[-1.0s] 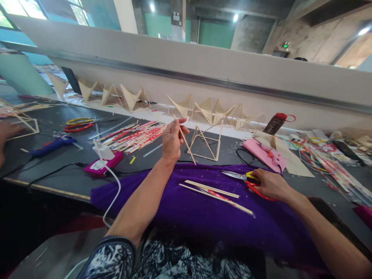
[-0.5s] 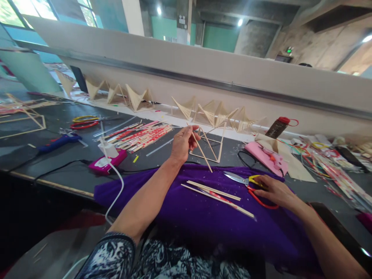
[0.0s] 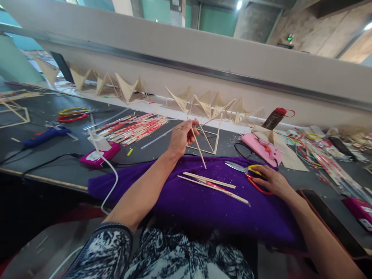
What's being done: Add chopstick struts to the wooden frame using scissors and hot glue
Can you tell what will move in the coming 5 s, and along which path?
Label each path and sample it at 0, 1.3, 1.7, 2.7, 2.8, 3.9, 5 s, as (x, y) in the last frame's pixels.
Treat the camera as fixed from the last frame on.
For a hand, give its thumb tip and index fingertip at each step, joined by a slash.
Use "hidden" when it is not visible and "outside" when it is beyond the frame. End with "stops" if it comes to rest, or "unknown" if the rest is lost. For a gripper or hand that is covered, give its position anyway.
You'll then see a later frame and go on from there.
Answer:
bare wooden chopstick strut: (198, 145) (184, 165) (186, 163) (224, 143) (223, 143) (217, 137) (216, 139)
scissors with red and yellow handles: (247, 172) (247, 166) (248, 162) (255, 165) stops
left hand: (192, 121)/(198, 123) (192, 144)/(193, 149) (195, 143)/(195, 147) (229, 123)/(230, 126) (226, 130)/(228, 131) (223, 144)/(222, 143) (224, 146)/(221, 145)
right hand: (254, 179)/(251, 169) (254, 173)/(250, 164) (253, 168)/(250, 160) (222, 154)/(218, 152) (223, 153)/(219, 154) (277, 155)/(273, 155) (273, 149)/(276, 148)

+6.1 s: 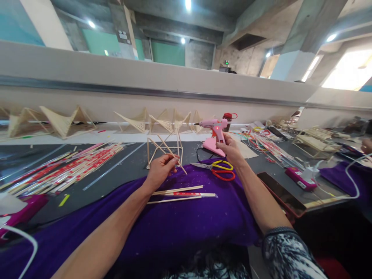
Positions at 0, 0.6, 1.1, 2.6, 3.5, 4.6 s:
bare wooden chopstick strut: (173, 156) (168, 153) (160, 150) (179, 163) stops
pink hot glue gun: (217, 128) (204, 138) (201, 142) (204, 146) stops
left hand: (179, 159)/(179, 159) (173, 155)/(175, 155) (165, 151)/(167, 151) (182, 169)/(186, 169) (183, 171)/(187, 171) (183, 172)/(187, 172)
right hand: (217, 144)/(217, 136) (210, 149)/(208, 150) (209, 151)/(206, 151) (209, 155)/(205, 155) (208, 158)/(206, 160) (208, 158)/(208, 161)

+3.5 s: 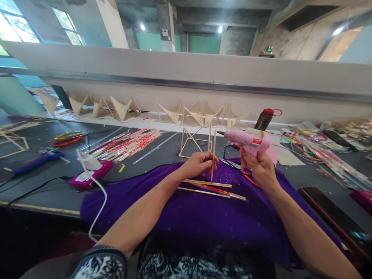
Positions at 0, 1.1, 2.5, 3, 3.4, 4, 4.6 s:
bare wooden chopstick strut: (213, 156) (213, 157) (213, 156) (213, 157) (213, 158) (213, 158) (195, 139)
left hand: (215, 163)/(218, 163) (215, 164)/(218, 165) (214, 164)/(217, 165) (215, 164)/(217, 165) (215, 164)/(217, 165) (215, 164)/(217, 165) (199, 140)/(201, 141)
right hand: (245, 154)/(241, 156) (244, 154)/(243, 157) (240, 157)/(241, 158) (239, 158)/(240, 157) (239, 158)/(239, 157) (239, 157)/(239, 158) (241, 163)/(237, 162)

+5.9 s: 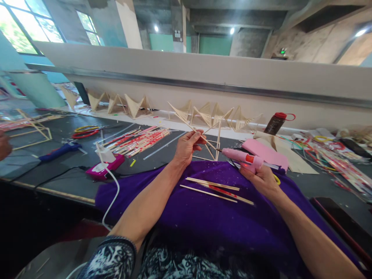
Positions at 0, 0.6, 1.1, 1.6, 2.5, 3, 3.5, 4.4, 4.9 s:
bare wooden chopstick strut: (202, 139) (202, 139) (202, 139) (201, 137) (207, 139) (209, 140) (206, 136) (213, 122) (216, 136)
pink hot glue gun: (245, 160) (245, 159) (245, 158) (241, 157) (269, 146) (272, 145) (267, 150) stops
left hand: (201, 134)/(203, 132) (201, 133)/(203, 133) (201, 133)/(203, 132) (201, 133)/(202, 131) (209, 139)/(210, 138) (211, 140)/(212, 138) (212, 139)/(214, 139) (217, 134)/(220, 132) (193, 123)/(195, 119)
right hand: (241, 170)/(234, 161) (241, 170)/(236, 165) (241, 171)/(239, 172) (240, 167)/(238, 169) (269, 144)/(269, 147) (276, 150)/(272, 146) (273, 153)/(271, 153) (216, 140)/(214, 142) (215, 148)/(216, 150)

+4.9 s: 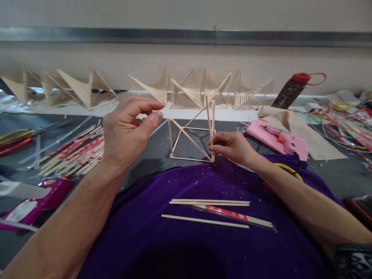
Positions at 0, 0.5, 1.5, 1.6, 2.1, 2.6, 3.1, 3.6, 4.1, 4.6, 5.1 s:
bare wooden chopstick strut: (209, 128) (207, 130) (202, 131) (202, 131) (197, 135) (193, 137) (190, 137) (192, 135) (193, 136) (193, 135) (188, 132)
left hand: (162, 115)/(164, 106) (172, 126)/(169, 111) (175, 130)/(172, 115) (174, 130)/(172, 115) (172, 130)/(172, 116) (171, 128)/(171, 118) (169, 124)/(168, 110) (170, 118)/(177, 111) (169, 120)/(176, 113) (170, 119)/(176, 112) (169, 120)/(170, 110)
right hand: (210, 149)/(211, 150) (209, 149)/(208, 151) (208, 150)/(207, 152) (208, 150)/(207, 152) (207, 151)/(205, 154) (204, 150)/(203, 154) (204, 150)/(201, 154) (203, 150)/(200, 153) (207, 141)/(202, 145) (192, 133)/(189, 136) (192, 134)/(189, 138)

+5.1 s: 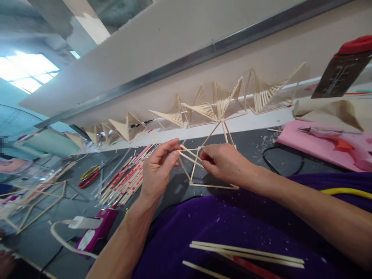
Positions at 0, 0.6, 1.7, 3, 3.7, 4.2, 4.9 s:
bare wooden chopstick strut: (201, 160) (199, 160) (199, 161) (200, 162) (202, 163) (205, 165) (206, 166)
right hand: (206, 161)/(204, 165) (205, 162)/(204, 166) (206, 164)/(205, 168) (207, 164)/(206, 170) (208, 164)/(207, 169) (210, 165)/(206, 170) (224, 172)/(221, 177)

